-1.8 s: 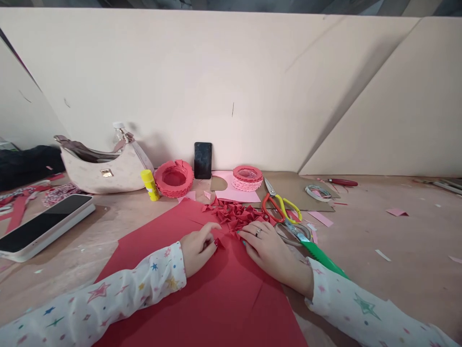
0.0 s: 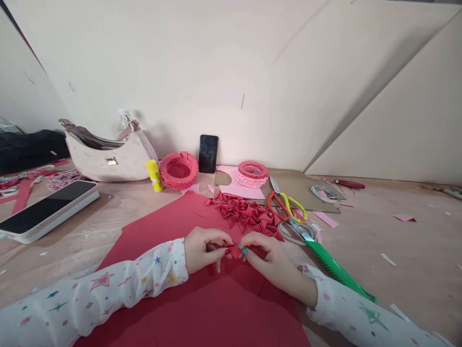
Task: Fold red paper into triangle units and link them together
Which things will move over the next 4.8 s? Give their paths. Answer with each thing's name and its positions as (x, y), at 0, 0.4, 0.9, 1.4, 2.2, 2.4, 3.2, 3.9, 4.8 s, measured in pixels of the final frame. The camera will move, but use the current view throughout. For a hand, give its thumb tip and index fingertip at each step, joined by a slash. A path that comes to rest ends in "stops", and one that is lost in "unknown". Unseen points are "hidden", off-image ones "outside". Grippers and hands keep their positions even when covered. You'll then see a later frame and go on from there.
linked red paper triangle units: (234, 252) (234, 254) (237, 267) (232, 271) (233, 264) (234, 260) (232, 262) (235, 258) (233, 255)
folded red paper triangle: hidden hidden hidden hidden hidden hidden hidden (246, 241) (238, 253)
left hand: (225, 250)/(233, 248) (223, 251)/(231, 253) (229, 264)/(233, 267) (233, 267)/(230, 263) (233, 269)/(233, 265) (230, 266)/(232, 266) (225, 265)/(231, 267) (229, 258)/(238, 263) (228, 256)/(233, 259)
right hand: (247, 251)/(238, 253) (247, 253)/(241, 256) (243, 263)/(239, 264) (238, 267)/(234, 269) (240, 265)/(238, 265) (240, 264)/(237, 262) (253, 243)/(243, 243) (253, 236)/(249, 236) (243, 256)/(229, 247)

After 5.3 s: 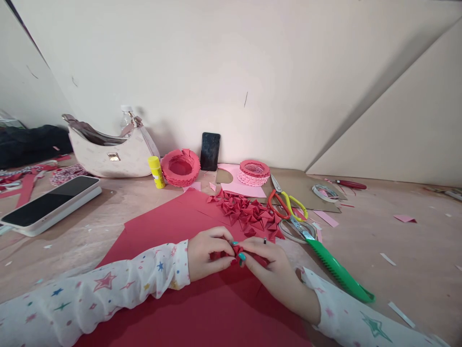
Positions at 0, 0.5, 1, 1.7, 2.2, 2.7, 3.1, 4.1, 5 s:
linked red paper triangle units: (236, 254) (233, 250) (232, 242) (231, 247) stops
left hand: (232, 259)/(234, 260) (226, 252)/(233, 249) (231, 239)/(229, 234) (233, 242)/(235, 240) (231, 249)/(237, 246) stops
right hand: (243, 255)/(230, 249) (243, 251)/(235, 252) (244, 248)/(241, 248) (243, 255)/(237, 249) stops

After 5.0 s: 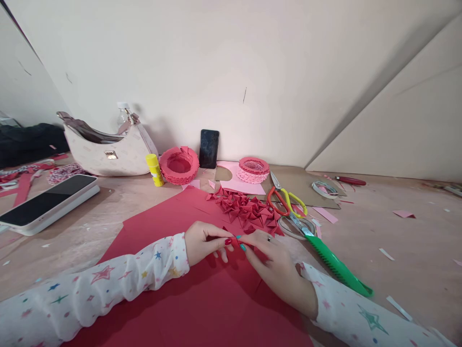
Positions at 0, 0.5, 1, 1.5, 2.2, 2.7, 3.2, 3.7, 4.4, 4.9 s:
linked red paper triangle units: (233, 241) (232, 244) (234, 245) (235, 246) (229, 243) (230, 246) (230, 254) (234, 265) stops
folded red paper triangle: hidden hidden hidden hidden (267, 229) (255, 226) (243, 242) (240, 260) (237, 258) hidden
left hand: (230, 241)/(238, 243) (228, 240)/(234, 243) (229, 242)/(237, 243) (231, 242)/(238, 243) (231, 237)/(229, 238) (226, 241)/(235, 239) (219, 250)/(236, 254) (238, 261)/(238, 269) (232, 263)/(234, 267) (233, 263)/(237, 264)
right hand: (247, 247)/(237, 241) (246, 252)/(243, 254) (247, 249)/(239, 244) (247, 248)/(237, 242) (277, 232)/(272, 233) (261, 228)/(252, 224) (248, 240)/(240, 233) (243, 255)/(243, 258) (242, 252)/(239, 256) (243, 257)/(232, 259)

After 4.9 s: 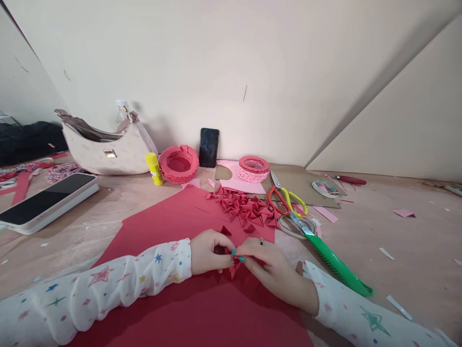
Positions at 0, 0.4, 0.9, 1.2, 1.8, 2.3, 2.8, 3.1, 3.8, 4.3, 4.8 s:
linked red paper triangle units: (235, 265) (235, 257) (234, 245) (233, 244) (233, 244) (233, 244) (233, 244) (233, 245) (229, 241) (225, 238) (230, 240)
folded red paper triangle: hidden hidden hidden hidden hidden hidden hidden hidden (222, 233) (235, 232) (237, 239)
left hand: (234, 263)/(238, 264) (240, 256)/(238, 252) (232, 247)/(231, 240) (228, 246)/(228, 242) (227, 247)/(228, 243) (227, 247)/(229, 244) (228, 245)/(230, 243) (228, 245)/(229, 243) (215, 212)/(212, 199) (217, 233)/(228, 227) (226, 239)/(224, 248)
right hand: (245, 257)/(234, 258) (244, 253)/(238, 252) (249, 245)/(244, 241) (250, 245)/(247, 247) (251, 247)/(247, 251) (250, 248)/(244, 252) (249, 244)/(237, 240) (246, 245)/(234, 238) (241, 257)/(223, 242) (246, 245)/(234, 243) (245, 250)/(237, 250)

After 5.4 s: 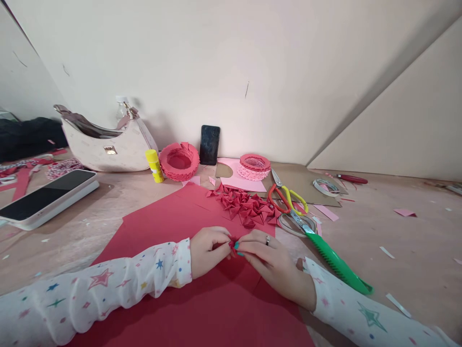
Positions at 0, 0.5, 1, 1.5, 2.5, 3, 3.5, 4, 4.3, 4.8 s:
folded red paper triangle: (239, 238) (240, 238) (243, 239) (245, 246) (249, 245) (249, 245) hidden hidden hidden hidden
left hand: (231, 244)/(232, 261) (234, 240)/(234, 258) (234, 240)/(231, 239) (231, 248)/(238, 257) (230, 245)/(242, 241) (230, 246)/(241, 241) (229, 245)/(241, 242) stops
right hand: (246, 253)/(236, 250) (252, 249)/(240, 245) (251, 240)/(244, 240) (249, 248)/(240, 248) (255, 247)/(247, 245) (254, 247)/(247, 245) (253, 249)/(245, 247) (253, 248)/(243, 247) (253, 248)/(243, 246) (251, 256)/(240, 254)

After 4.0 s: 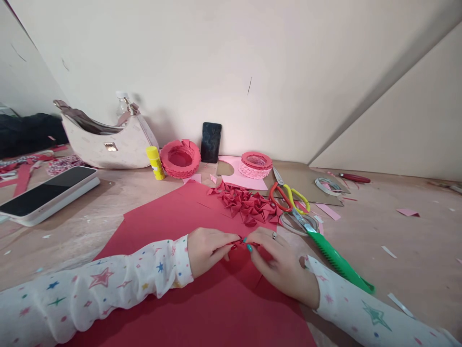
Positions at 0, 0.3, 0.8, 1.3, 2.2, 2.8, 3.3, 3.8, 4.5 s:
left hand: (230, 245)/(242, 241) (231, 245)/(243, 241) (230, 246)/(240, 243) (230, 245)/(240, 243) (230, 247)/(238, 243) (230, 246)/(236, 246) (229, 245)/(236, 246) (230, 246)/(237, 246) (231, 247)/(237, 256)
right hand: (255, 247)/(246, 246) (256, 248)/(245, 246) (254, 256)/(243, 253) (254, 251)/(246, 248) (254, 251)/(246, 247) (252, 255)/(243, 251) (252, 256)/(243, 257) (254, 262)/(242, 259) (254, 248)/(243, 242)

